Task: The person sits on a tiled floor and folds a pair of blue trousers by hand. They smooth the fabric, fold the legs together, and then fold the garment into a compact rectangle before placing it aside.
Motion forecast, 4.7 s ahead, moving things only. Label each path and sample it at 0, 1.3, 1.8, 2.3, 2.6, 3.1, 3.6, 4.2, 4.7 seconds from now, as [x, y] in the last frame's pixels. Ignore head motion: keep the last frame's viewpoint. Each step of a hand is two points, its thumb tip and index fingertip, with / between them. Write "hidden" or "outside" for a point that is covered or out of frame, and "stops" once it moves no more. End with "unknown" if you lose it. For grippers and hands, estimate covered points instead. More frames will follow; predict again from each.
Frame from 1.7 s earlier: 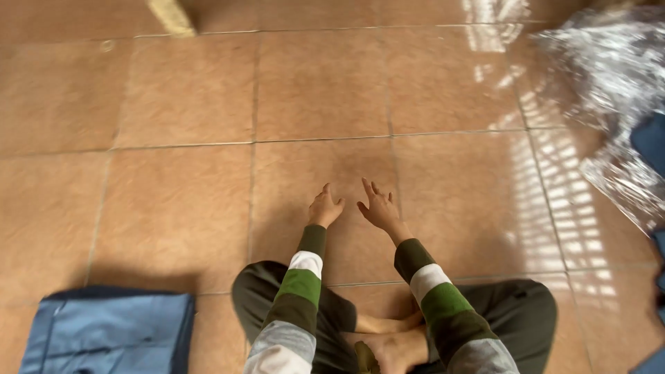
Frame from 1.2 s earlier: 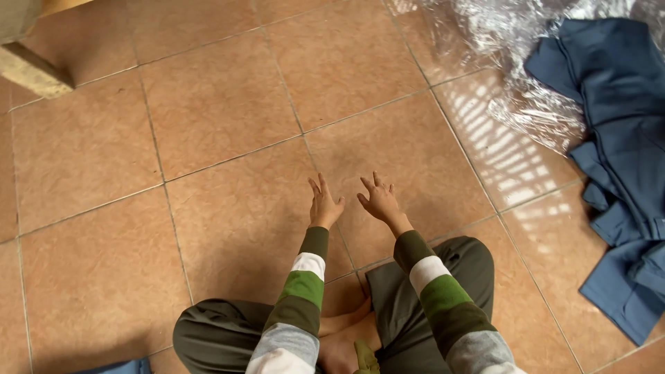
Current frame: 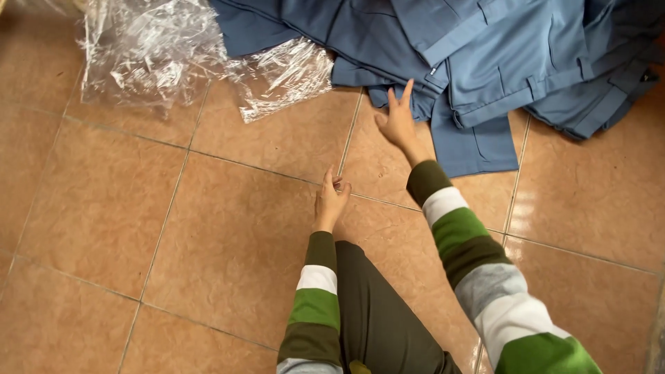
blue trousers: [447, 21] [336, 99] [288, 119] [235, 180] [194, 251] outside outside outside outside
left hand: [347, 186]/[331, 167] [284, 194]/[278, 196] [206, 228]/[198, 228] [140, 344]/[137, 345] outside outside outside outside outside
right hand: [378, 117]/[391, 91] [307, 215]/[300, 199] [294, 163]/[317, 164] [259, 198]/[262, 200] [230, 240]/[240, 245] [204, 328]/[218, 316] outside [123, 347]/[115, 332] [168, 330]/[151, 290]

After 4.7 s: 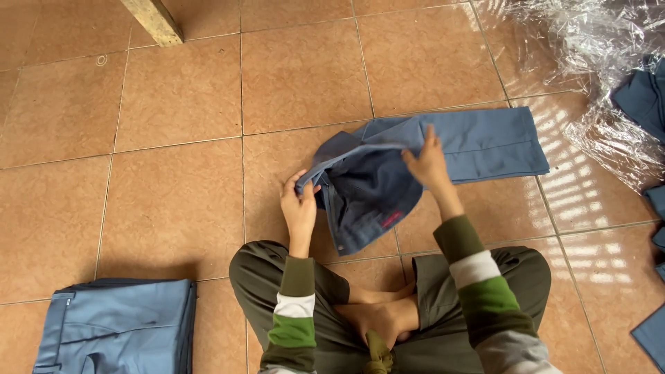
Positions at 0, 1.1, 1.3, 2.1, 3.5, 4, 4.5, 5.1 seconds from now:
blue trousers: [390, 161] [384, 163] [388, 166] [389, 168] [377, 174] [385, 170] [375, 157] [369, 168]
left hand: [307, 181]/[305, 170] [291, 134]/[286, 147] [287, 128]/[285, 139] [305, 129]/[303, 134] [319, 121]/[312, 123] [335, 122]/[317, 117] [271, 96]/[268, 94] [209, 187]/[221, 182]
right hand: [404, 151]/[431, 126] [437, 143]/[433, 141] [441, 135]/[438, 130] [388, 82]/[404, 81] [357, 103]/[362, 109] [337, 133]/[322, 103] [352, 170]/[350, 141] [411, 188]/[411, 179]

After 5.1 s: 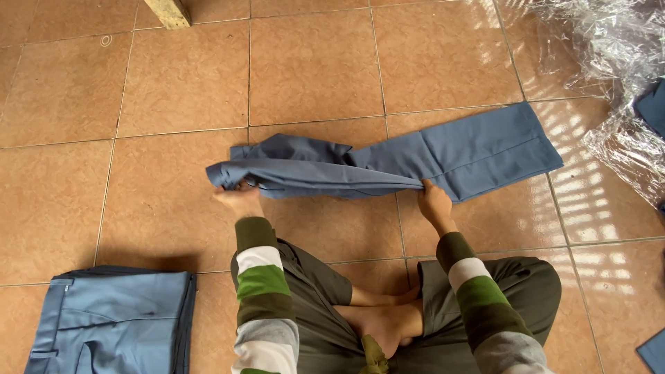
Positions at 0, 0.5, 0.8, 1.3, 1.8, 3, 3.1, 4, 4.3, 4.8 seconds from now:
blue trousers: [379, 169] [369, 123] [366, 151] [365, 161] [367, 159] [342, 170] stops
left hand: [215, 181]/[227, 176] [231, 130]/[242, 124] [230, 195]/[235, 196] [317, 179]/[291, 162] [364, 183]/[363, 174] [364, 231]/[352, 201] [372, 238]/[353, 203] [369, 250]/[350, 204] [370, 249]/[350, 205] [360, 216]/[356, 210]
right hand: [421, 192]/[421, 182] [509, 118]/[521, 90] [432, 189]/[426, 175] [410, 190]/[403, 177] [394, 190]/[398, 172] [451, 197]/[462, 189] [451, 197]/[460, 189] [447, 187]/[450, 177] [453, 196]/[466, 194] [483, 183]/[487, 178]

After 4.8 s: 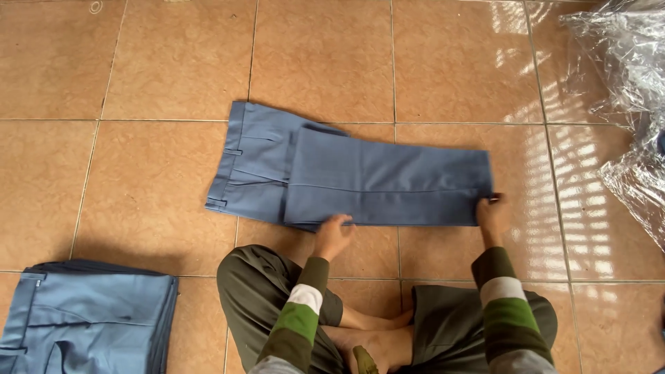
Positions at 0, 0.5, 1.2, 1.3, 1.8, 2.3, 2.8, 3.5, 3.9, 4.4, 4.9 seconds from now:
blue trousers: [343, 179] [368, 182] [355, 178] [355, 177] [341, 175] stops
left hand: [356, 226]/[352, 219] [315, 202]/[307, 186] [283, 188]/[260, 179] [289, 187]/[266, 173] [344, 192]/[316, 166] [350, 177]/[337, 157] [343, 162]/[323, 143] [374, 205]/[360, 181] [340, 201]/[320, 181] [337, 211]/[325, 192] [343, 209]/[332, 195]
right hand: [487, 201]/[492, 197] [491, 207]/[518, 197] [440, 205]/[461, 191] [438, 207]/[464, 189] [421, 199]/[433, 180] [428, 181]/[442, 168] [436, 159]/[452, 143] [379, 204]/[386, 183] [447, 201]/[463, 185] [507, 213]/[522, 214] [518, 195]/[523, 198]

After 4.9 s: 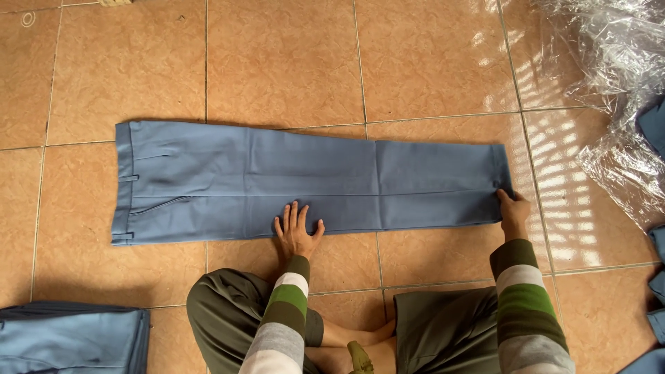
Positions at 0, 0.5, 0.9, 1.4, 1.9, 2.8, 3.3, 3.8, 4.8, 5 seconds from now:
blue trousers: [314, 185] [327, 182] [321, 181] [335, 185] [323, 187] [290, 188] [287, 186] [294, 195] [303, 198] [302, 200]
left hand: [320, 221]/[307, 206] [320, 219]/[313, 205] [320, 220]/[307, 200] [328, 213]/[313, 192] [323, 214]/[311, 191] [321, 215]/[315, 206] [291, 211]/[288, 204] [320, 225]/[312, 201] [341, 203]/[324, 181] [337, 202]/[324, 181]
right hand: [498, 189]/[504, 191] [475, 179]/[486, 172] [439, 186]/[453, 172] [458, 191]/[472, 178] [395, 195]/[409, 180] [307, 202]/[319, 183] [378, 196]/[391, 178] [388, 209]/[401, 189] [405, 202]/[419, 182] [418, 188]/[439, 179]

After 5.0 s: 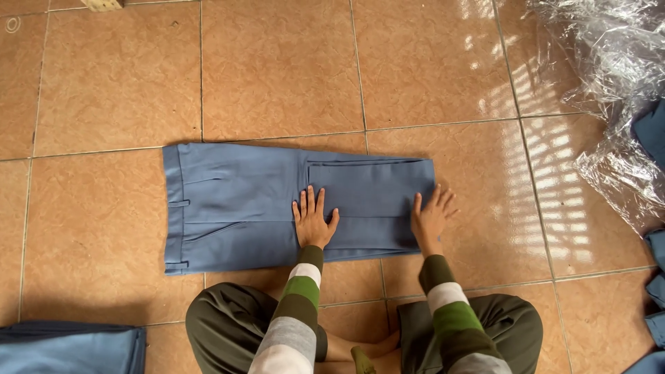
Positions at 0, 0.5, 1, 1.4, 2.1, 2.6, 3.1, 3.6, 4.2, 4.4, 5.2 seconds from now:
blue trousers: [300, 208] [301, 208] [300, 207] [302, 207] [302, 205] [305, 205] [332, 203] [380, 201] [355, 200] [347, 200] [387, 197]
left hand: [336, 210]/[323, 189] [332, 209]/[322, 189] [332, 208]/[322, 189] [332, 208]/[322, 188] [332, 208]/[322, 189] [325, 205]/[317, 191] [325, 223]/[313, 201] [356, 227]/[346, 202] [377, 236]/[347, 200] [377, 236]/[345, 201] [336, 231]/[317, 207]
right hand: [418, 195]/[438, 185] [374, 184]/[377, 162] [361, 205]/[373, 183] [385, 209]/[392, 189] [340, 217]/[341, 196] [421, 204]/[430, 211] [444, 200]/[453, 199] [501, 200]/[511, 202] [411, 197]/[422, 184] [378, 199]/[390, 185] [409, 202]/[420, 188]

